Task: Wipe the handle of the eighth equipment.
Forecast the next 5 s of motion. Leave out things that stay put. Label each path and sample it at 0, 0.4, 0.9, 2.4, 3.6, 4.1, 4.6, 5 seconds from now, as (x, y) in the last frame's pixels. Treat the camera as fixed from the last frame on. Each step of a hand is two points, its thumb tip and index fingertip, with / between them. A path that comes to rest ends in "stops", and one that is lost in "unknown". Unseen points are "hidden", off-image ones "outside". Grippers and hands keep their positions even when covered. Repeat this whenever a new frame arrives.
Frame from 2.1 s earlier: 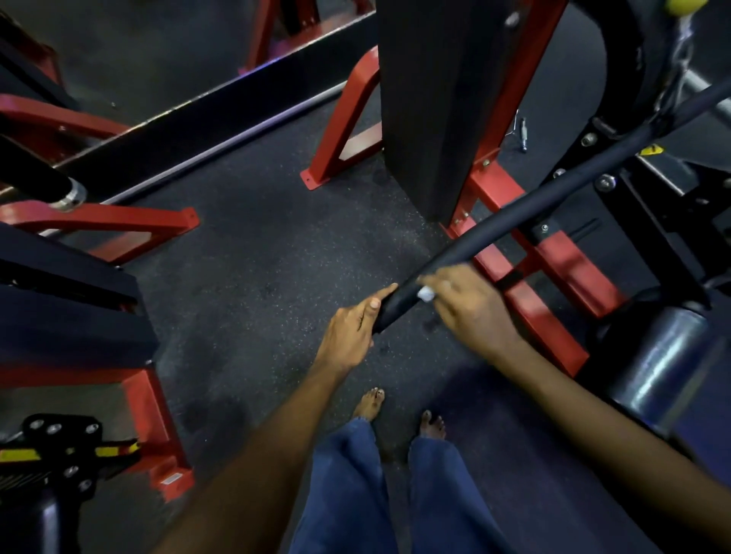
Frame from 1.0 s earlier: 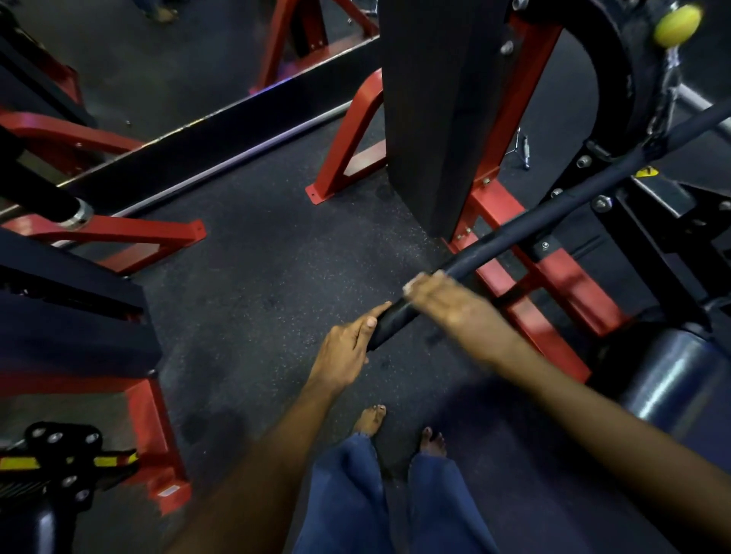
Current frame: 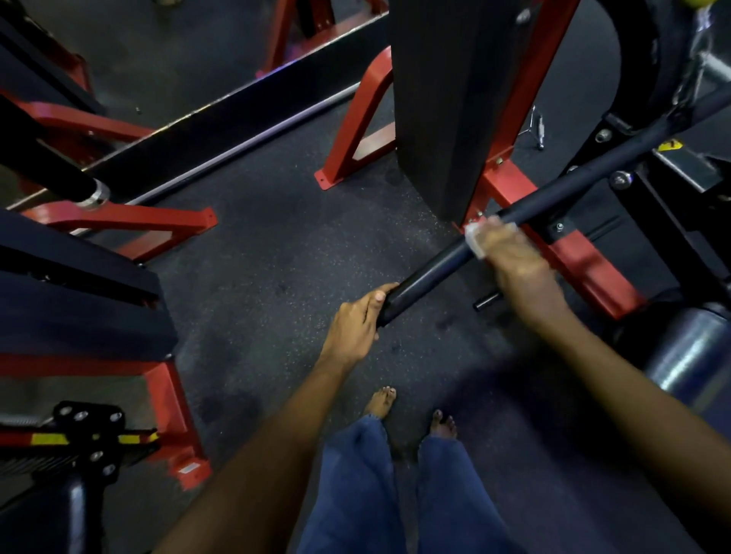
small white wipe: (475, 236) (515, 212) (537, 193) (535, 194) (509, 223) (523, 210) (532, 209) (580, 175)
long black cable handle bar: (674, 123) (681, 118) (691, 110) (702, 110) (715, 105) (701, 106) (702, 104) (698, 108)
left hand: (380, 288)/(397, 281) (454, 273)/(451, 231) (451, 275)/(453, 234) (456, 275)/(457, 236) (498, 234)/(488, 202) (502, 240)/(501, 206) (500, 238)/(501, 204) (513, 230)/(513, 195)
right hand: (498, 254)/(479, 228) (526, 228)/(514, 206) (545, 210)/(533, 190) (549, 203)/(532, 202) (525, 237)/(509, 218) (540, 227)/(521, 212) (551, 222)/(532, 205) (589, 192)/(584, 163)

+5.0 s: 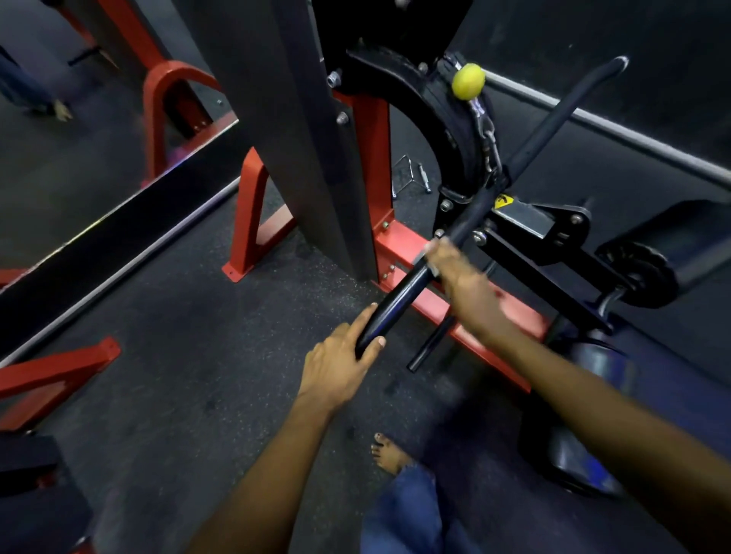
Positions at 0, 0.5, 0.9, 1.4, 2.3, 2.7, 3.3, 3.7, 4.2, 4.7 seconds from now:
small white wipe: (431, 256) (442, 237) (488, 206) (454, 260) (465, 248) (445, 272) (411, 311) (407, 319) (374, 359) (348, 394)
long black cable handle bar: (495, 190) (497, 184) (493, 185) (496, 186) (495, 192) (492, 197) (480, 213) (456, 219) (424, 238) (414, 252)
left hand: (380, 334)/(372, 296) (401, 312)/(399, 274) (401, 313)/(399, 275) (401, 314)/(399, 277) (373, 351)/(366, 311) (362, 364)/(354, 325) (326, 411)/(315, 371) (311, 430)/(308, 385) (299, 442)/(297, 401) (277, 464)/(279, 423)
right hand: (445, 270)/(430, 244) (451, 261)/(446, 229) (488, 217)/(480, 209) (464, 260)/(454, 250) (464, 258)/(457, 238) (445, 282)/(441, 268) (408, 318)/(401, 306) (408, 326)/(397, 311) (376, 364)/(363, 362) (346, 404)/(328, 396)

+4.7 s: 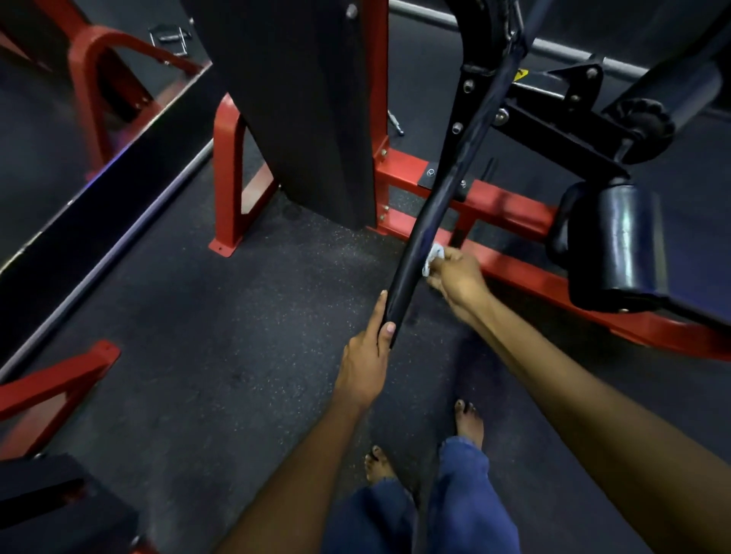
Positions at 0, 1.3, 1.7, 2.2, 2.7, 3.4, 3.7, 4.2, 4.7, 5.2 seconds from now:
small white wipe: (433, 258) (425, 214) (464, 141) (489, 103) (485, 101) (524, 150) (583, 140) outside hidden hidden
long black cable handle bar: (514, 55) (515, 56) (515, 59) (511, 62) (507, 63) (507, 61) (513, 59) outside stops
left hand: (391, 324)/(382, 289) (397, 322)/(385, 292) (439, 245)/(410, 215) (439, 245)/(418, 212) (439, 244)/(419, 212) (447, 225)/(421, 193) (486, 191)/(467, 161) outside unknown
right hand: (431, 271)/(416, 263) (442, 232)/(426, 210) (476, 152)/(465, 148) (494, 113)/(482, 105) (496, 108)/(484, 92) (532, 153)/(523, 149) (584, 134)/(581, 136) outside unknown

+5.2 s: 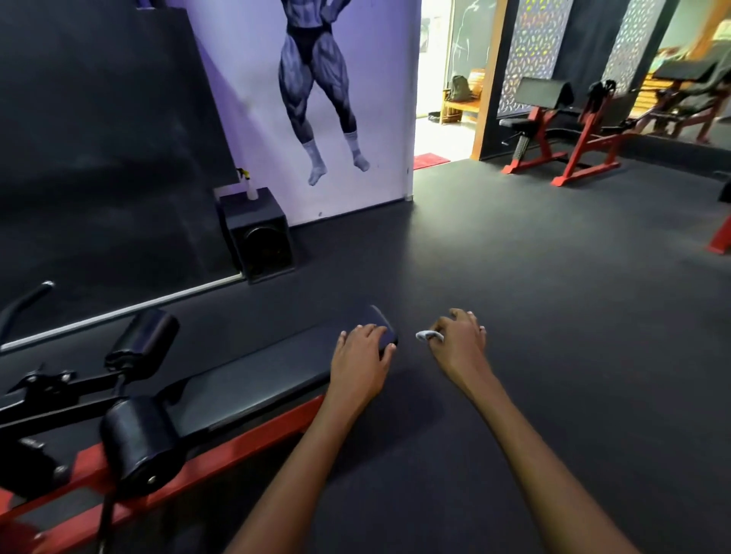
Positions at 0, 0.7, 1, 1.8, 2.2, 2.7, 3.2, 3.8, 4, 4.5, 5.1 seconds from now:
small white wipe: (428, 335) (460, 203) (436, 177) (347, 153) (286, 169) (223, 190) (146, 215) (44, 275) (20, 296) outside outside
long black cable handle bar: (11, 311) (11, 311) (11, 311) (11, 311) (11, 311) (11, 311) (11, 311) (11, 311) (11, 311) (11, 311) outside
left hand: (391, 342)/(384, 324) (440, 204)/(432, 199) (424, 176)/(414, 174) (341, 153)/(331, 154) (287, 168)/(276, 171) (227, 186)/(216, 191) (152, 214)/(138, 221) (58, 282)/(40, 293) (26, 307)/(8, 324) outside outside
right hand: (423, 331)/(431, 330) (457, 201)/(460, 205) (435, 173)/(436, 176) (347, 150)/(345, 153) (286, 168)/(287, 171) (224, 189)/(225, 192) (147, 215)/(150, 217) (47, 276)/(50, 273) (23, 295)/(26, 295) outside outside

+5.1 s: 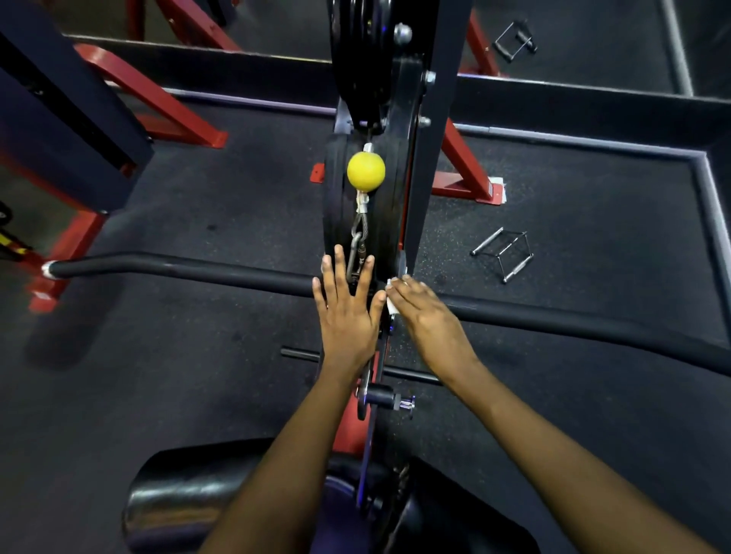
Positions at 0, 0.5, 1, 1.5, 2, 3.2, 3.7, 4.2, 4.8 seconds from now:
small white wipe: (393, 296) (393, 300) (395, 294) (399, 284) (403, 291) (424, 306) (400, 287) (400, 290) (505, 319)
left hand: (380, 289)/(362, 253) (372, 261)/(362, 223) (372, 264)/(366, 227) (370, 265)/(362, 226) (373, 266)/(362, 230) (375, 267)/(363, 232) (375, 269)/(362, 230) (376, 267)/(363, 229) (467, 300)/(469, 256)
right hand: (409, 320)/(392, 287) (409, 317)/(394, 289) (415, 315)/(392, 299) (410, 287)/(398, 279) (418, 296)/(412, 287) (438, 335)/(425, 302) (412, 288)/(403, 283) (412, 303)/(400, 281) (503, 327)/(494, 305)

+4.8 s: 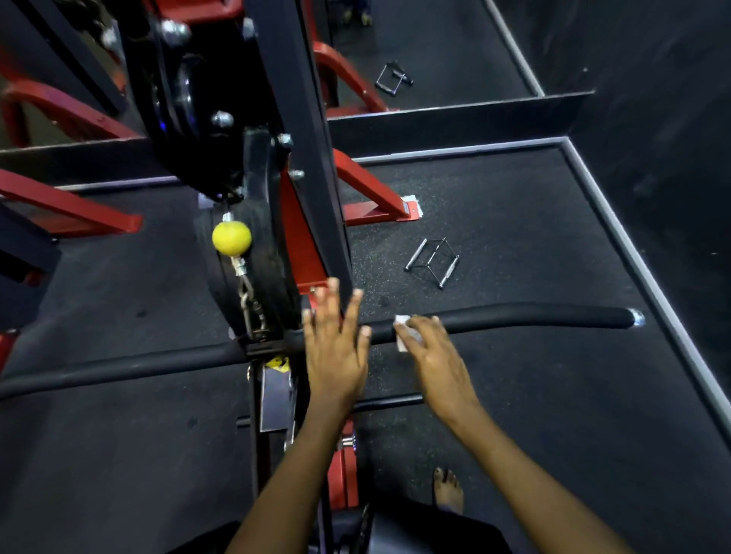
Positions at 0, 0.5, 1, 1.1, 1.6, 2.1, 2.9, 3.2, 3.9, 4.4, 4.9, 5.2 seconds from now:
small white wipe: (403, 332) (443, 319) (458, 318) (509, 311) (527, 314) (531, 308) (495, 317) (583, 324) (516, 326) (521, 330) (520, 328) (566, 320)
long black cable handle bar: (267, 347) (271, 343) (275, 343) (274, 343) (275, 343) (273, 344) (276, 340) (278, 341) (281, 341) (281, 341) (284, 341) (288, 340)
left hand: (365, 325)/(354, 285) (406, 338)/(421, 307) (413, 329)/(421, 300) (412, 327)/(418, 301) (411, 328)/(417, 303) (411, 329)/(416, 303) (477, 325)/(466, 308) (479, 331)/(467, 312) (479, 330)/(467, 314) (478, 329)/(464, 315) (479, 325)/(466, 313) (484, 314)/(466, 310)
right hand: (402, 341)/(392, 322) (468, 343)/(445, 309) (480, 336)/(463, 307) (529, 337)/(518, 304) (545, 346)/(536, 308) (547, 324)/(534, 302) (513, 335)/(490, 314) (599, 340)/(581, 330) (543, 353)/(517, 316) (542, 361)/(525, 322) (541, 349)/(523, 318) (574, 341)/(565, 315)

